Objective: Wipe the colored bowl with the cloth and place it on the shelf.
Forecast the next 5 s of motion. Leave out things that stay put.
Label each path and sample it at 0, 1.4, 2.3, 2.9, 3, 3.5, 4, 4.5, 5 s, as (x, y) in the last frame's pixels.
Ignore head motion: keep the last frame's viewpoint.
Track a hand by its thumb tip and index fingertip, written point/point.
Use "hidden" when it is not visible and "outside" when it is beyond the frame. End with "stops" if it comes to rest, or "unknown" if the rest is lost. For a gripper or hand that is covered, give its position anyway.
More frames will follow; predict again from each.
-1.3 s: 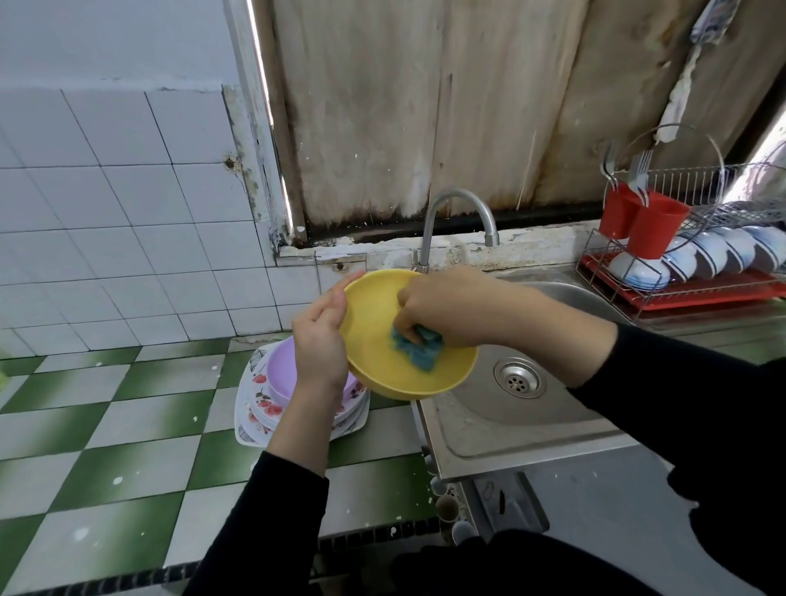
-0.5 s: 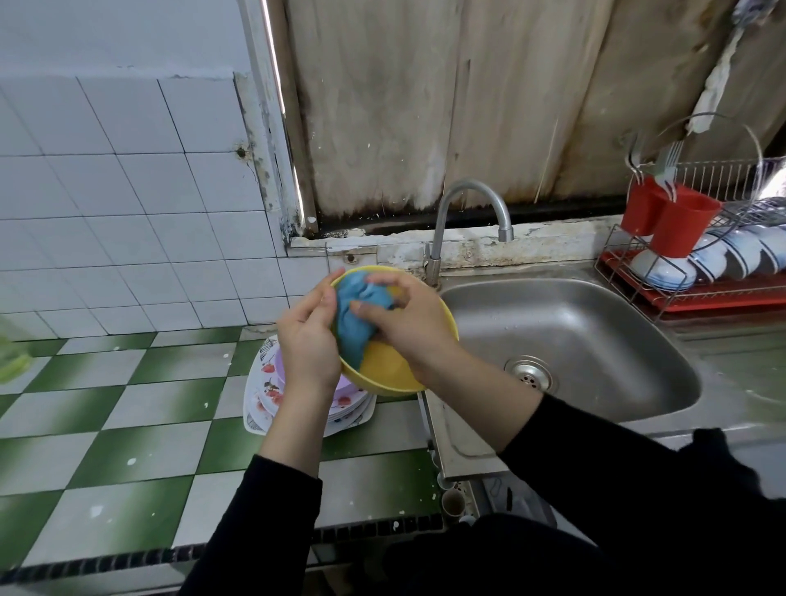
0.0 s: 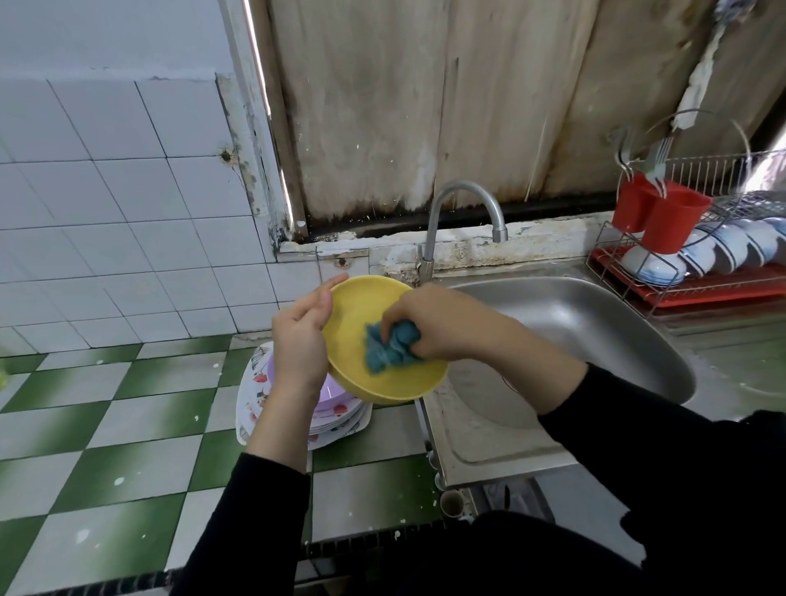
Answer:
yellow plastic bowl: (381, 340) (386, 344) (428, 305) (548, 269) (563, 260) (572, 264) (751, 246) outside outside
blue cloth: (392, 345) (383, 333) (452, 337) (490, 255) (513, 274) (659, 257) outside outside outside
left hand: (327, 290)/(345, 276) (332, 293)/(349, 274) (362, 249)/(383, 236) (463, 232)/(478, 211) (472, 226)/(491, 206) (489, 240)/(509, 227) (615, 232)/(640, 243) outside/(759, 207) outside
right hand: (413, 337)/(381, 334) (387, 339)/(365, 330) (435, 347)/(411, 339) (473, 251)/(493, 238) (487, 270)/(506, 257) (666, 252)/(635, 249) (742, 302)/(785, 193) outside outside

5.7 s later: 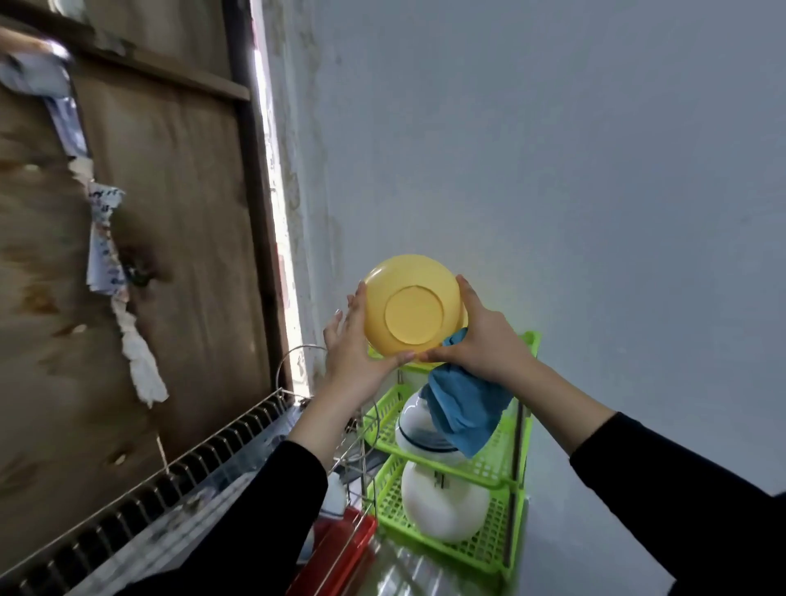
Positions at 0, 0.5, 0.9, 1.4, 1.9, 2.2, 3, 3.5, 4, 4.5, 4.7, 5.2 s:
yellow plastic bowl: (413, 306) (438, 319) (436, 325) (440, 327) (454, 345) (454, 345) hidden hidden hidden hidden hidden hidden
blue cloth: (465, 402) (475, 388) (476, 388) (474, 385) (455, 562) outside hidden hidden hidden hidden hidden hidden
left hand: (418, 348)/(359, 279) (437, 338)/(394, 296) (440, 338)/(395, 311) (414, 352)/(406, 330) (346, 555)/(330, 504) outside unknown
right hand: (419, 354)/(460, 272) (445, 348)/(481, 290) (454, 351)/(473, 296) (451, 354)/(451, 313) (419, 510)/(416, 447) outside unknown

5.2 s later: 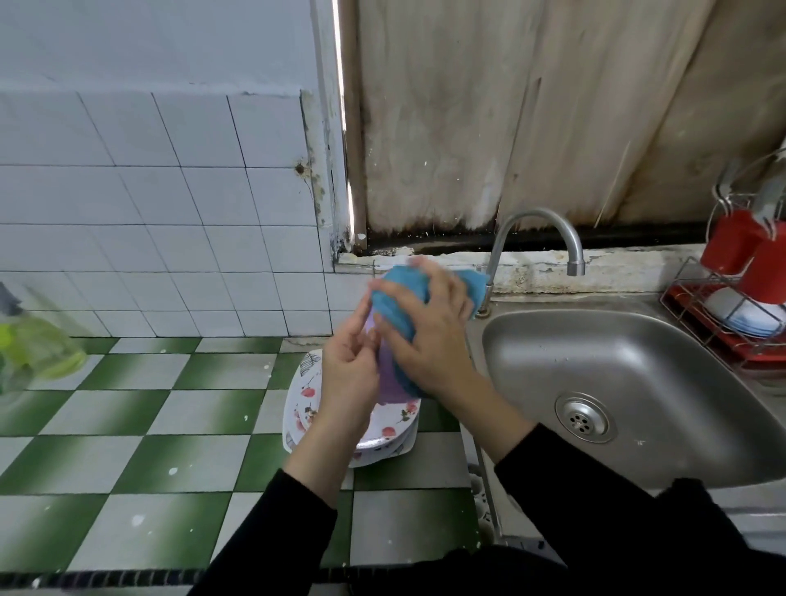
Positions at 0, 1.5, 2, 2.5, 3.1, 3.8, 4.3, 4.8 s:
blue cloth: (418, 301) (483, 295) (514, 288) (478, 249) (496, 336) (569, 288) (517, 293) (415, 398)
purple plastic bowl: (391, 359) (419, 261) (420, 251) (450, 312) (456, 284) (465, 294) (442, 384) (431, 362)
left hand: (371, 331)/(369, 293) (358, 278)/(348, 235) (344, 300)/(342, 250) (400, 292)/(407, 246) (394, 304)/(392, 264) (371, 292)/(404, 309) (390, 331)/(400, 330) (365, 304)/(387, 283)
right hand: (385, 301)/(381, 268) (473, 283)/(476, 248) (524, 223)/(506, 218) (457, 214)/(444, 179) (480, 334)/(527, 290) (580, 235)/(565, 252) (517, 222)/(505, 236) (397, 407)/(381, 368)

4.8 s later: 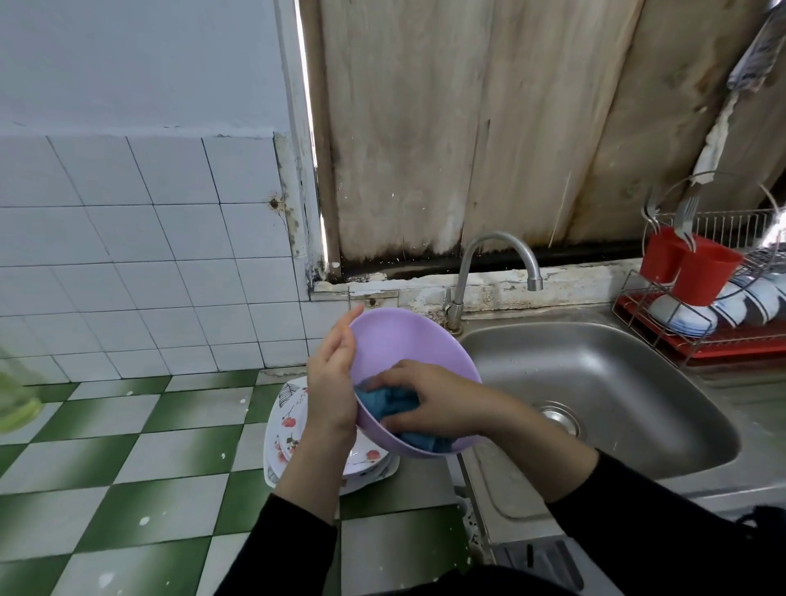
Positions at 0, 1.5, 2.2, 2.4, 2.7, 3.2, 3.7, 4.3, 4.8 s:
blue cloth: (399, 413) (434, 408) (393, 417) (417, 407) (395, 428) (388, 419) (408, 384) (381, 360) (383, 419)
purple plastic bowl: (411, 379) (416, 403) (412, 392) (410, 402) (401, 391) (391, 382) (404, 389) (429, 376) (379, 372)
left hand: (347, 326)/(366, 306) (360, 344)/(376, 324) (360, 335)/(374, 316) (364, 344)/(376, 327) (344, 334)/(359, 315) (336, 330)/(347, 310) (351, 333)/(354, 306) (352, 338)/(362, 312) (312, 332)/(323, 312)
right hand: (382, 422)/(365, 387) (428, 406)/(400, 404) (382, 425)/(364, 408) (410, 402)/(394, 385) (383, 442)/(360, 421) (403, 413)/(375, 407) (423, 388)/(393, 390) (373, 356)/(375, 320) (411, 408)/(382, 424)

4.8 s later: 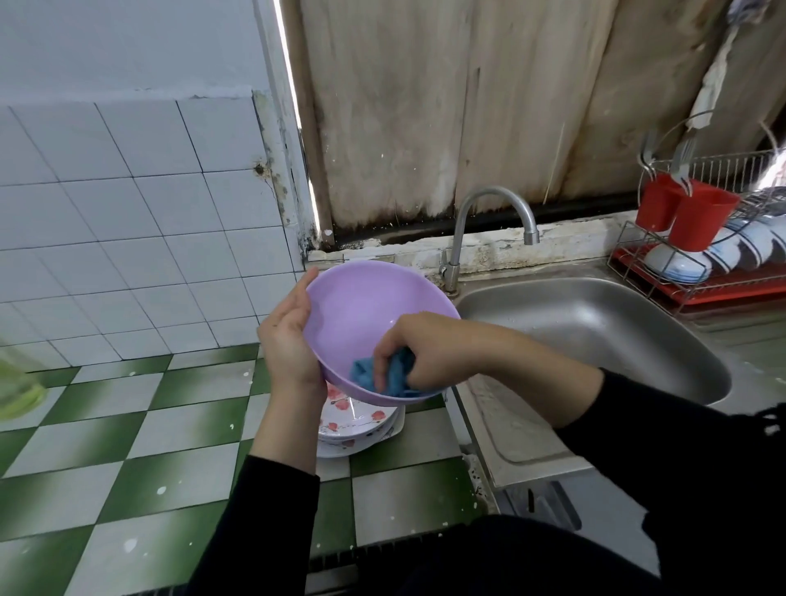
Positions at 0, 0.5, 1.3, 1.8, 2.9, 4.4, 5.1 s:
blue cloth: (387, 374) (391, 313) (365, 322) (415, 372) (392, 326) (391, 291) (390, 308)
purple plastic bowl: (379, 329) (397, 339) (412, 333) (384, 346) (403, 339) (391, 330) (404, 343)
left hand: (310, 294)/(319, 273) (330, 280)/(350, 264) (339, 293)/(353, 269) (319, 304)/(327, 281) (339, 295)/(341, 273) (333, 300)/(336, 278) (342, 302)/(342, 279)
right hand: (414, 362)/(386, 379) (414, 309)/(397, 326) (361, 317)/(352, 289) (432, 346)/(413, 368) (407, 332)/(377, 333) (398, 300)/(374, 289) (419, 315)/(384, 317)

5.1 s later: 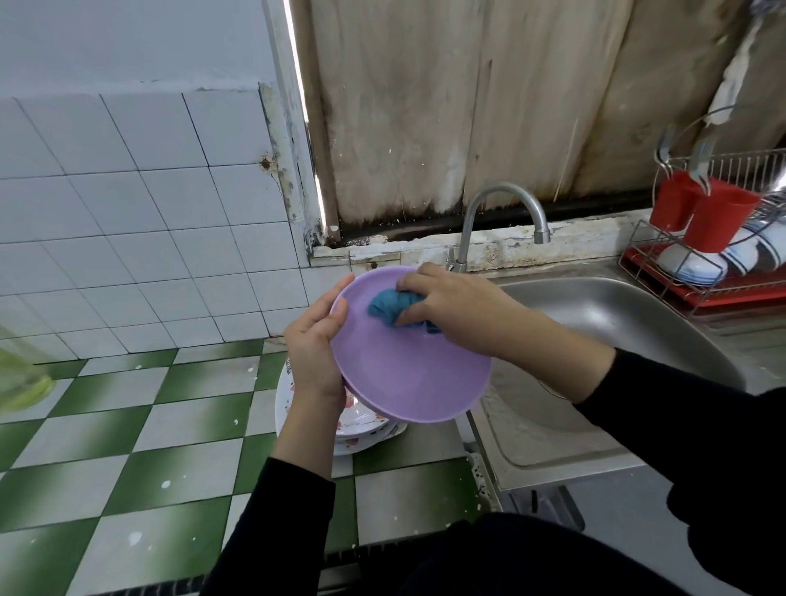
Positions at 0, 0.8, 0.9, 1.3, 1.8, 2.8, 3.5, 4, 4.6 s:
blue cloth: (397, 307) (395, 356) (402, 369) (437, 297) (421, 323) (542, 324) outside outside outside
purple plastic bowl: (410, 344) (434, 338) (425, 333) (444, 328) (447, 335) (437, 296) (714, 267) outside outside
left hand: (348, 301)/(348, 277) (361, 301)/(370, 275) (355, 294)/(360, 273) (387, 288)/(387, 267) (396, 291)/(405, 270) (392, 269)/(379, 259) (627, 258)/(647, 246) outside outside
right hand: (426, 315)/(390, 316) (387, 353)/(368, 321) (408, 369)/(374, 355) (445, 306)/(413, 296) (433, 327)/(404, 320) (550, 335)/(523, 308) (773, 327)/outside outside outside

